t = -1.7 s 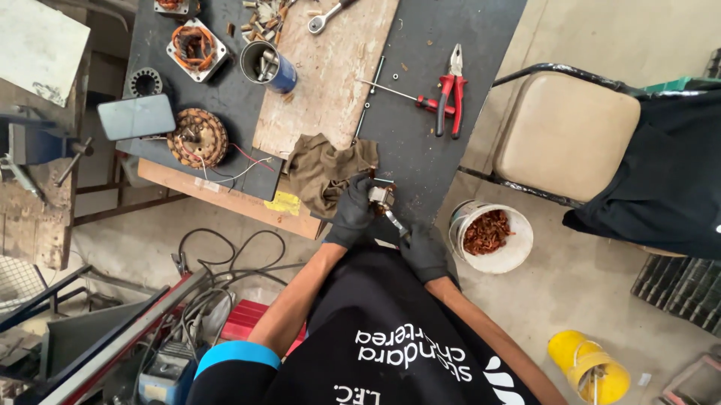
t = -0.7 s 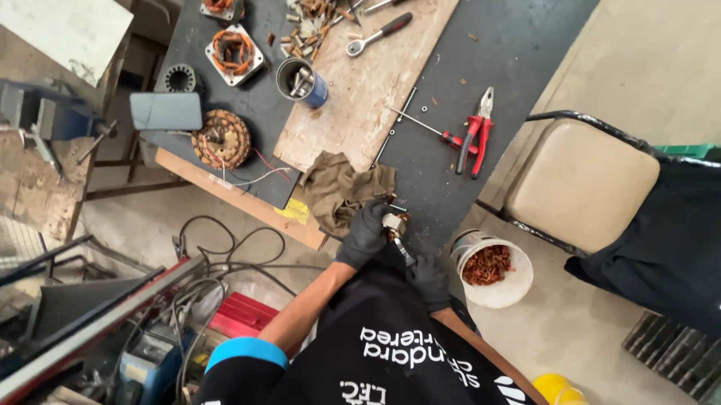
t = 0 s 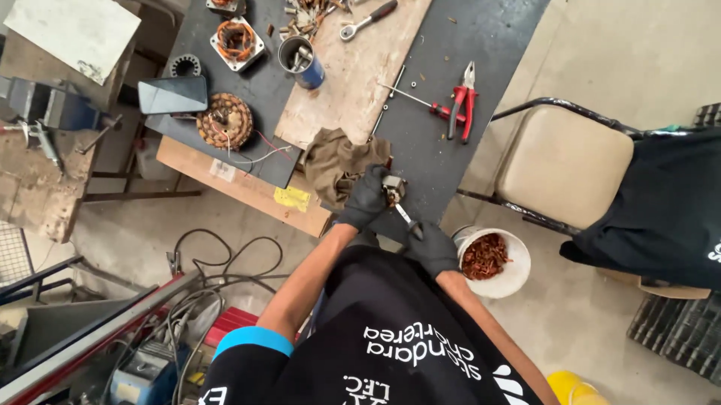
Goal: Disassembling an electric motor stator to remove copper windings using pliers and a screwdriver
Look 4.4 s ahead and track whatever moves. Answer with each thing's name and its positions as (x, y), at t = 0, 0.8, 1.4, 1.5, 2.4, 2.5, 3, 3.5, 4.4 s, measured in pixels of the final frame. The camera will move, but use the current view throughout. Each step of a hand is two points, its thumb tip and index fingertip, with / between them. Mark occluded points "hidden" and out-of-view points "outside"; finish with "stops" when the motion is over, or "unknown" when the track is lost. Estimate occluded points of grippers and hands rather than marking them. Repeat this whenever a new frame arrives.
small motor stator with copper windings: (393, 186) (391, 186) (393, 183) (391, 183) (393, 183) (395, 186) (396, 187) (396, 177) (399, 164)
dark-handled cutting pliers: (410, 223) (395, 229) (403, 227) (404, 227) (399, 222) (401, 222) (406, 223) (402, 216) (400, 210)
left hand: (392, 178)/(389, 170) (390, 177)/(388, 166) (392, 176)/(389, 167) (390, 177)/(387, 167) (394, 180)/(391, 170) (395, 182)/(392, 171) (390, 174)/(394, 173) (393, 161)/(394, 161) (397, 154)/(395, 140)
right hand: (404, 236)/(415, 229) (382, 239)/(391, 240) (401, 250)/(401, 234) (407, 251)/(404, 239) (391, 245)/(396, 230) (398, 247)/(400, 230) (403, 237)/(410, 230) (401, 219)/(417, 212) (399, 219)/(411, 207)

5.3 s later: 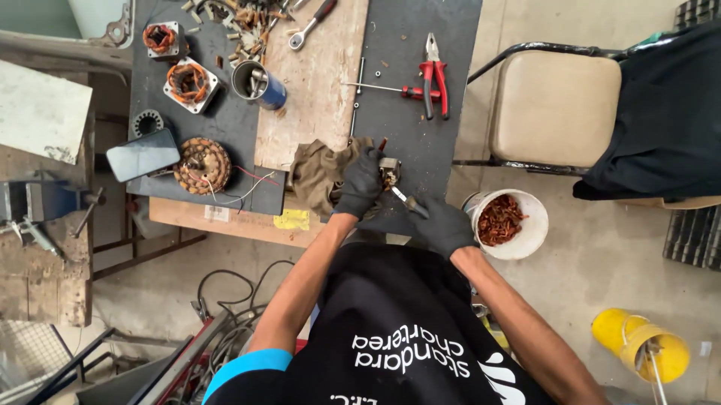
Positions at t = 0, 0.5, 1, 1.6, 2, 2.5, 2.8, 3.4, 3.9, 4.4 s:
small motor stator with copper windings: (389, 170) (387, 172) (386, 178) (386, 175) (385, 173) (386, 176) (380, 176) (375, 185) (376, 180) (375, 178)
dark-handled cutting pliers: (410, 204) (403, 198) (402, 204) (404, 206) (405, 204) (406, 206) (402, 207) stops
left hand: (380, 157)/(380, 154) (387, 160)/(384, 156) (385, 167)/(383, 163) (384, 161)/(385, 157) (387, 162)/(385, 158) (382, 179)/(382, 157) (401, 199)/(387, 192) (406, 210)/(402, 216) (407, 208)/(401, 214) (410, 211)/(399, 210)

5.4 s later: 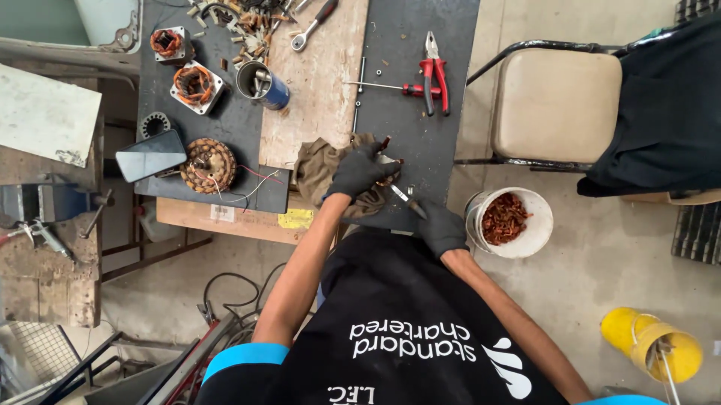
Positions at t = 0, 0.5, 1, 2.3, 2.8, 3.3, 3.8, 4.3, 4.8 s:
left hand: (402, 165)/(387, 150) (402, 169)/(388, 150) (400, 172)/(389, 154) (390, 183)/(379, 144) (392, 168)/(383, 136) (388, 169)/(385, 134) (387, 173)/(393, 138) (385, 173)/(388, 138) (381, 183)/(382, 150)
right hand: (412, 216)/(415, 203) (404, 210)/(409, 200) (395, 194)/(402, 200) (416, 224)/(417, 203) (422, 218)/(415, 214) (414, 211)/(404, 209) (411, 199)/(404, 202) (399, 209)/(397, 198) (390, 211)/(401, 198)

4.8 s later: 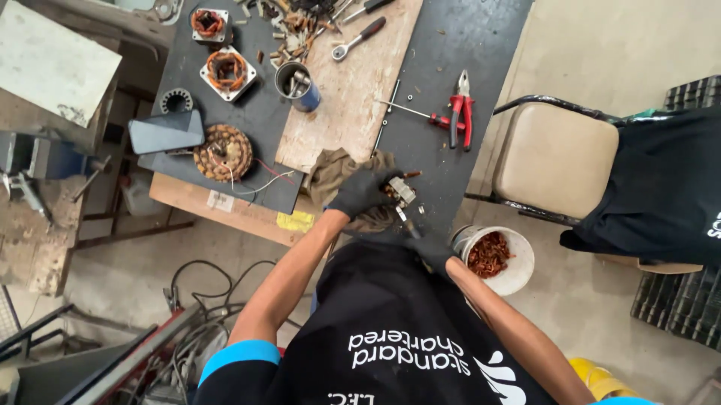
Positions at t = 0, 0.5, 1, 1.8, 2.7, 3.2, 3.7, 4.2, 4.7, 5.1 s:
small motor stator with copper windings: (400, 190) (402, 190) (408, 184) (411, 187) (404, 181) (409, 182) (409, 177) (408, 174) (435, 202) (469, 231)
dark-handled cutting pliers: (409, 226) (417, 221) (417, 218) (413, 229) (418, 224) (407, 236) (439, 229) (430, 196) stops
left hand: (394, 201)/(402, 170) (397, 203)/(400, 170) (417, 190)/(404, 169) (415, 190)/(401, 173) (414, 178)/(400, 164) (414, 162)/(401, 165) (408, 166)/(397, 156) (408, 185)/(404, 178) (430, 191)/(430, 180) (449, 249)/(463, 214)
right hand: (399, 231)/(409, 220) (417, 230)/(424, 220) (416, 220)/(426, 217) (411, 230)/(415, 218) (410, 242)/(407, 222) (410, 247)/(416, 228) (437, 250)/(443, 237) (424, 214)/(436, 192) (446, 213)/(461, 173) (434, 250)/(470, 198)

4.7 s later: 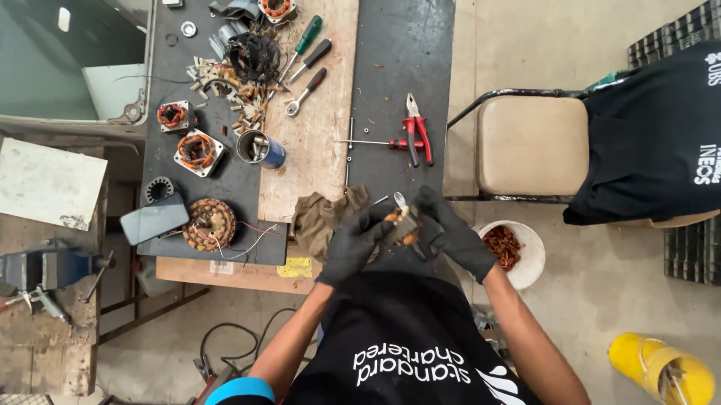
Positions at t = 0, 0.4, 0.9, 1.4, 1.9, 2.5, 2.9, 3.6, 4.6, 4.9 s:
small motor stator with copper windings: (403, 226) (428, 252) (437, 285) (417, 272) (340, 262) (328, 264) (353, 280) (372, 298) (389, 298) (387, 313)
red-handled combination pliers: (416, 127) (416, 127) (416, 127) (416, 127) (416, 127) (432, 126) (459, 193) (430, 227) (422, 228) (416, 239)
left hand: (395, 218)/(394, 207) (413, 274)/(416, 239) (410, 304)/(416, 284) (385, 309)/(374, 240) (303, 248)/(337, 240) (295, 251)/(333, 233) (331, 259)/(371, 259) (357, 278)/(395, 280) (389, 304)/(416, 284) (388, 325)/(418, 304)
right hand: (414, 235)/(421, 193) (400, 278)/(423, 220) (409, 310)/(443, 243) (422, 287)/(430, 249) (406, 167)/(423, 163) (423, 151)/(426, 146) (472, 162)/(446, 139) (440, 249)/(391, 188) (464, 161)/(489, 114) (391, 204)/(413, 162)

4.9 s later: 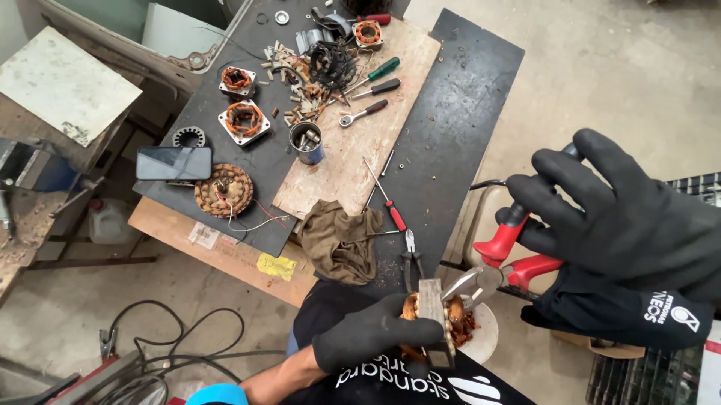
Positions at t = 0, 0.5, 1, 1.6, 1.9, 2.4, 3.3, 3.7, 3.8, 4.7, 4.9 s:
small motor stator with copper windings: (434, 322) (430, 319) (429, 321) (429, 309) (427, 300) (429, 302) (420, 287) (408, 278) (413, 270) (437, 236) (436, 237)
red-handled combination pliers: (507, 259) (508, 262) (509, 267) (507, 261) (512, 272) (507, 279) (500, 270) (489, 245) (475, 246) (456, 243) (451, 240)
left hand: (443, 331)/(459, 325) (430, 313)/(446, 305) (436, 322)/(457, 315) (435, 313)/(451, 303) (443, 330)/(455, 297) (446, 328)/(446, 283) (437, 316)/(422, 251) (394, 252)/(413, 238) (395, 250)/(411, 234) (424, 253)/(402, 210) (420, 251)/(404, 204)
right hand: (506, 220)/(539, 194) (516, 231)/(544, 208) (522, 231)/(555, 226) (552, 266)/(537, 247) (572, 237)/(525, 227) (533, 301)/(518, 243) (526, 288)/(503, 224) (496, 280)/(490, 223) (465, 279)/(471, 236) (440, 271)/(450, 243) (436, 264)/(448, 238)

